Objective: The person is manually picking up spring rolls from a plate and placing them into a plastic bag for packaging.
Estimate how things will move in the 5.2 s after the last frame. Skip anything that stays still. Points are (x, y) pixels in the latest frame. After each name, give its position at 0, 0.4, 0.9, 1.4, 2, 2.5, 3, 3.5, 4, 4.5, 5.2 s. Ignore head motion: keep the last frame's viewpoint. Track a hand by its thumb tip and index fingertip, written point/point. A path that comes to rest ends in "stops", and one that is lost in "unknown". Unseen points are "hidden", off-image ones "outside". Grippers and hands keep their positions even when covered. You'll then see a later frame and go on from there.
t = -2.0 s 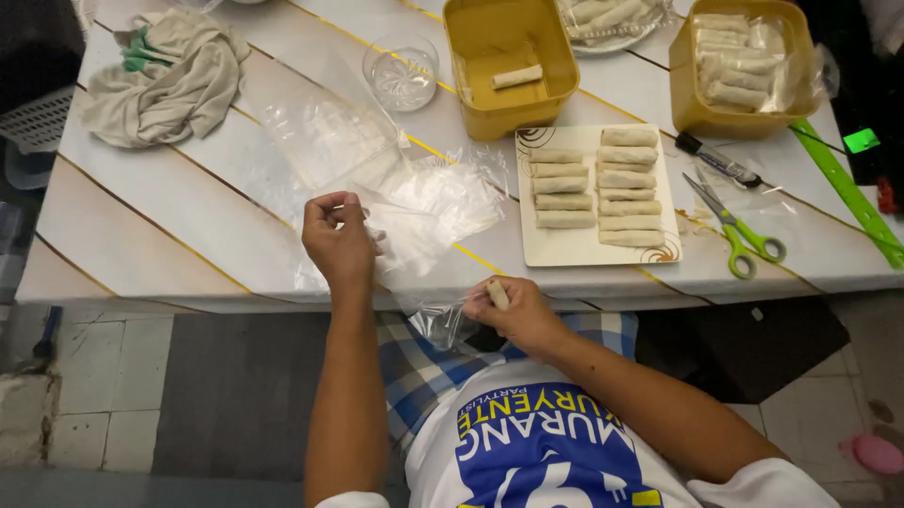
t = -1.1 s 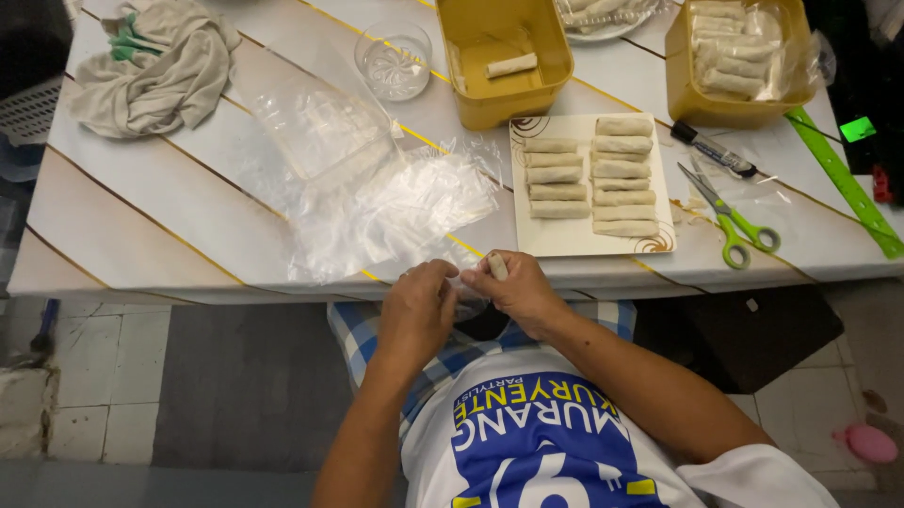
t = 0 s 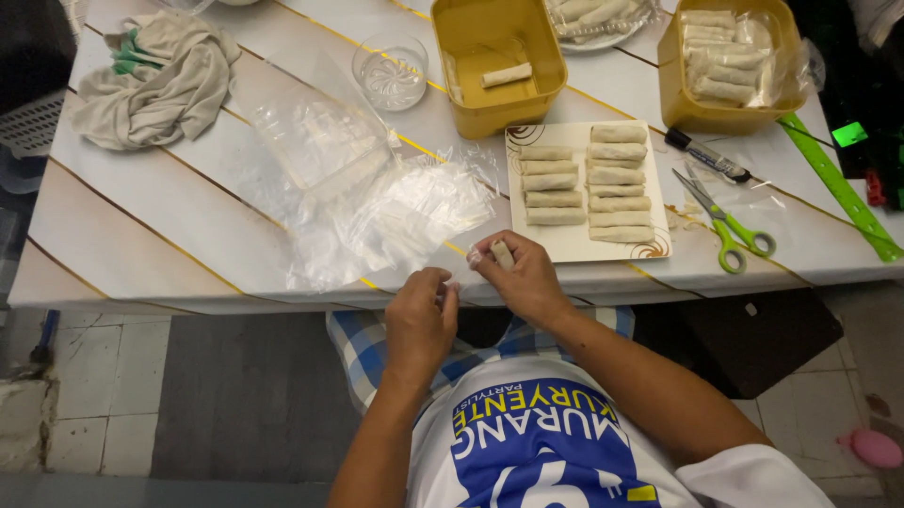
clear plastic bag: (460, 271) (463, 280) (473, 277) (469, 284) (472, 288) (466, 283) (464, 280) (464, 281) (462, 281) (458, 281) (455, 285)
spring roll: (501, 254) (500, 277) (508, 297) (486, 294) (482, 293) (472, 284) (469, 284) (471, 285) (469, 282) (466, 280) (460, 282)
left hand: (455, 284)/(451, 278) (453, 272)/(446, 278) (456, 269)/(451, 276) (459, 274)/(454, 278) (458, 287)/(458, 284) (455, 293)/(460, 286) (452, 294)/(457, 291) (455, 297)/(459, 294) (455, 302)/(459, 299) (452, 306)/(456, 303) (460, 316)/(463, 310)
right hand: (468, 257)/(471, 250) (475, 291)/(475, 259) (502, 320)/(497, 271) (490, 310)/(483, 278) (480, 309)/(479, 270) (471, 294)/(474, 282) (461, 298)/(468, 284) (465, 300)/(469, 280) (465, 294)/(468, 285) (466, 290)/(467, 279) (465, 297)/(461, 279)

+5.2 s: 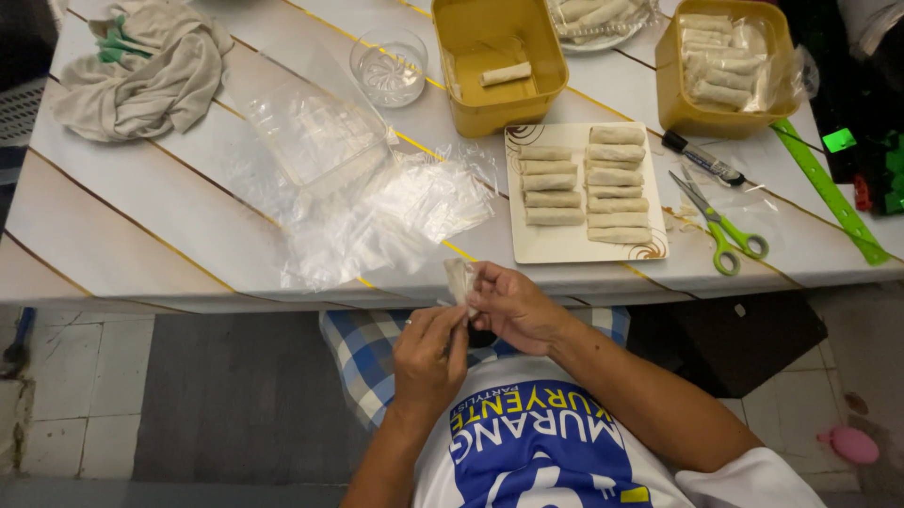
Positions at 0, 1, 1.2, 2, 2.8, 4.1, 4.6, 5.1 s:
clear plastic bag: (456, 285) (454, 282) (454, 272) (469, 251) (485, 253) (480, 280) (474, 284) (460, 283)
spring roll: (460, 282) (460, 275) (456, 265) (476, 228) (505, 213) (466, 219) (451, 229) (446, 232)
left hand: (462, 316)/(465, 311) (469, 313)/(472, 311) (476, 304)/(480, 298) (466, 267)/(445, 231) (485, 266)/(474, 185) (453, 228)/(443, 215) (445, 237)/(429, 229) (441, 240)/(424, 235)
right hand: (466, 297)/(461, 279) (462, 276)/(464, 278) (462, 273)/(467, 269) (490, 234)/(487, 226) (522, 217)/(519, 207) (476, 259)/(474, 248) (466, 234)/(470, 229) (454, 248)/(460, 245)

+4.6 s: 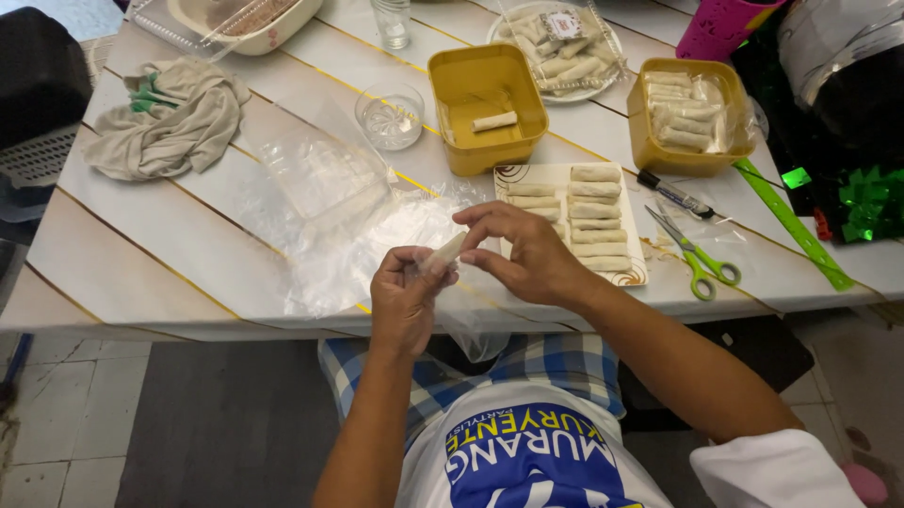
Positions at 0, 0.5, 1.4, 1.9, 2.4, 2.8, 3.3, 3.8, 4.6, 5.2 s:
clear plastic bag: (468, 302) (455, 302) (477, 328) (459, 340) (444, 319) (434, 312) (435, 292) (428, 278) (433, 281) (434, 283)
spring roll: (446, 253) (442, 255) (447, 279) (447, 283) (445, 273) (448, 274) (447, 253) (452, 254) (461, 261) (457, 266)
left hand: (442, 261)/(427, 254) (438, 263)/(423, 260) (447, 285)/(439, 258) (436, 279)/(434, 267) (433, 263)/(432, 257) (438, 254)/(437, 246) (442, 225)/(439, 220) (434, 230)/(434, 222) (443, 247)/(446, 242) (444, 248)/(442, 244)
right hand: (460, 255)/(463, 251) (450, 269)/(455, 266) (454, 268)/(457, 267) (468, 276)/(473, 273) (468, 274)/(471, 268) (467, 277)/(473, 269) (464, 251)/(471, 246) (471, 244)/(472, 241) (483, 249)/(481, 244) (474, 260)/(470, 255)

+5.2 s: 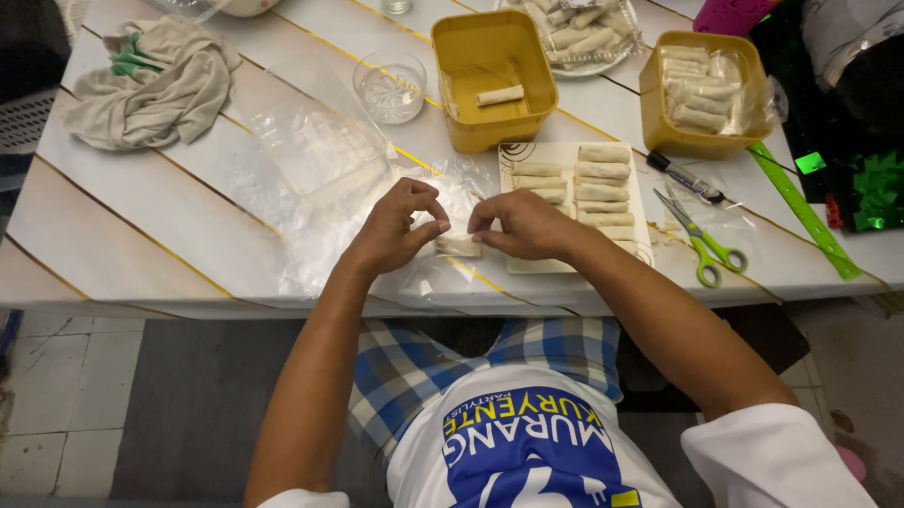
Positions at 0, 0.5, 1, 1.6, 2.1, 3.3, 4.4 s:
clear plastic bag: (435, 262) (438, 262) (432, 258) (437, 259) (442, 263) (450, 249) (446, 257)
spring roll: (603, 171) (603, 171) (603, 171) (603, 171) (603, 171) (603, 171) (560, 165)
left hand: (446, 226)/(444, 222) (452, 225)/(451, 222) (442, 229)/(440, 197) (437, 232)/(454, 191) (449, 242)/(463, 244) (454, 228)/(456, 226) (447, 229)/(454, 228)
right hand: (477, 239)/(473, 234) (487, 242)/(488, 237) (480, 258)/(479, 246) (482, 245)/(481, 237) (484, 251)/(482, 248) (627, 170)/(620, 154) (588, 174)/(586, 162)

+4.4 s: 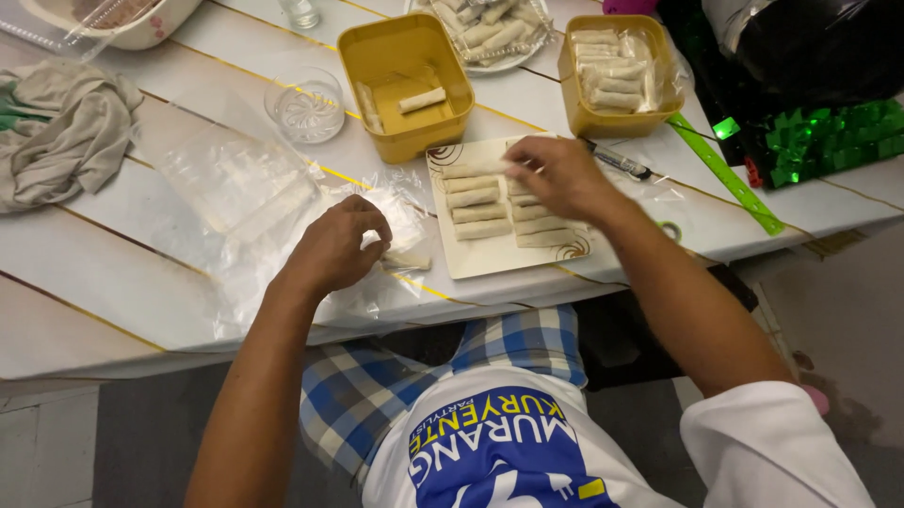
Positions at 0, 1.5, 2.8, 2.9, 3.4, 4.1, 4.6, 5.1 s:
clear plastic bag: (381, 277) (384, 288) (368, 285) (365, 287) (377, 288) (380, 294) (386, 303) (378, 279)
spring roll: (407, 261) (401, 262) (382, 275) (379, 277) (388, 270) (386, 265) (389, 264) (400, 262)
spring roll: (483, 167) (403, 238) (378, 257) (375, 259) (376, 253) (381, 255) (382, 252) (391, 253)
left hand: (377, 248)/(385, 246) (373, 247)/(380, 248) (361, 250)/(361, 244) (359, 248)/(359, 244) (366, 247)/(363, 244) (362, 236)/(360, 243) (358, 229)/(356, 234) (384, 250)/(382, 245)
right hand: (511, 172)/(507, 161) (416, 242)/(413, 229) (386, 263)/(391, 257) (386, 262)/(391, 255) (379, 248)/(385, 248) (374, 247)/(383, 250) (393, 251)/(388, 243) (403, 253)/(397, 245)

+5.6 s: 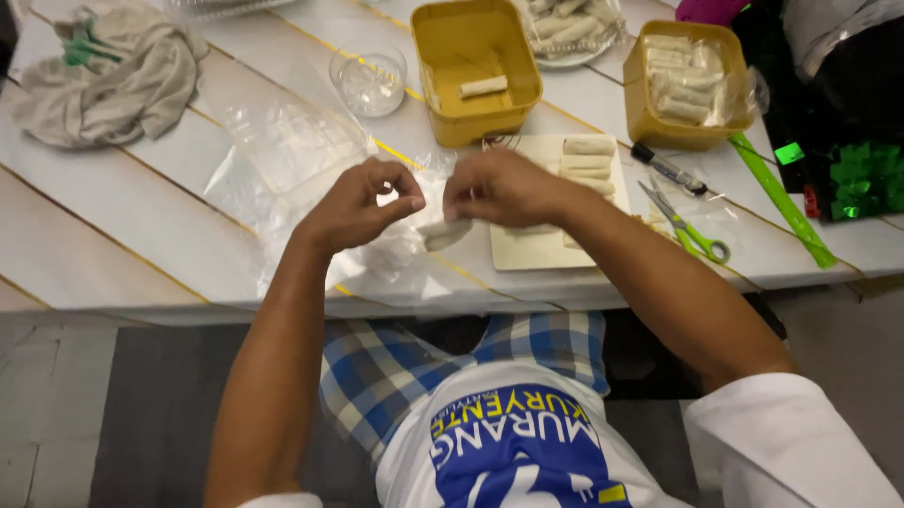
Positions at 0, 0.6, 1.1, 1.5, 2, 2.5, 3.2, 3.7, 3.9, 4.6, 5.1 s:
clear plastic bag: (421, 247) (416, 242) (416, 251) (418, 246) (399, 261) (387, 274) (348, 285) (343, 280) (343, 281) (349, 290) (358, 296)
spring roll: (446, 238) (427, 235) (434, 248) (438, 241) (428, 253) (417, 251) (385, 268) (375, 268) (380, 273) (374, 282) (377, 289)
spring roll: (442, 229) (426, 225) (440, 235) (443, 227) (438, 240) (429, 242) (402, 261) (390, 259) (392, 266) (388, 279) (390, 289)
left hand: (424, 207)/(420, 202) (419, 198)/(415, 196) (433, 223)/(423, 175) (410, 275)/(400, 220) (363, 264)/(348, 235) (344, 306)/(337, 311) (301, 297)/(290, 307) (295, 302)/(299, 316) (289, 300)/(301, 307) (317, 290)/(332, 298) (314, 316)/(334, 308)
right hand: (447, 218)/(446, 210) (434, 218)/(434, 216) (448, 225)/(450, 223) (456, 200)/(455, 205) (442, 258)/(447, 251) (438, 228)/(421, 212) (414, 297)/(414, 255) (394, 290)/(419, 275) (398, 295)/(417, 288) (424, 290)/(426, 293) (426, 293)/(428, 305)

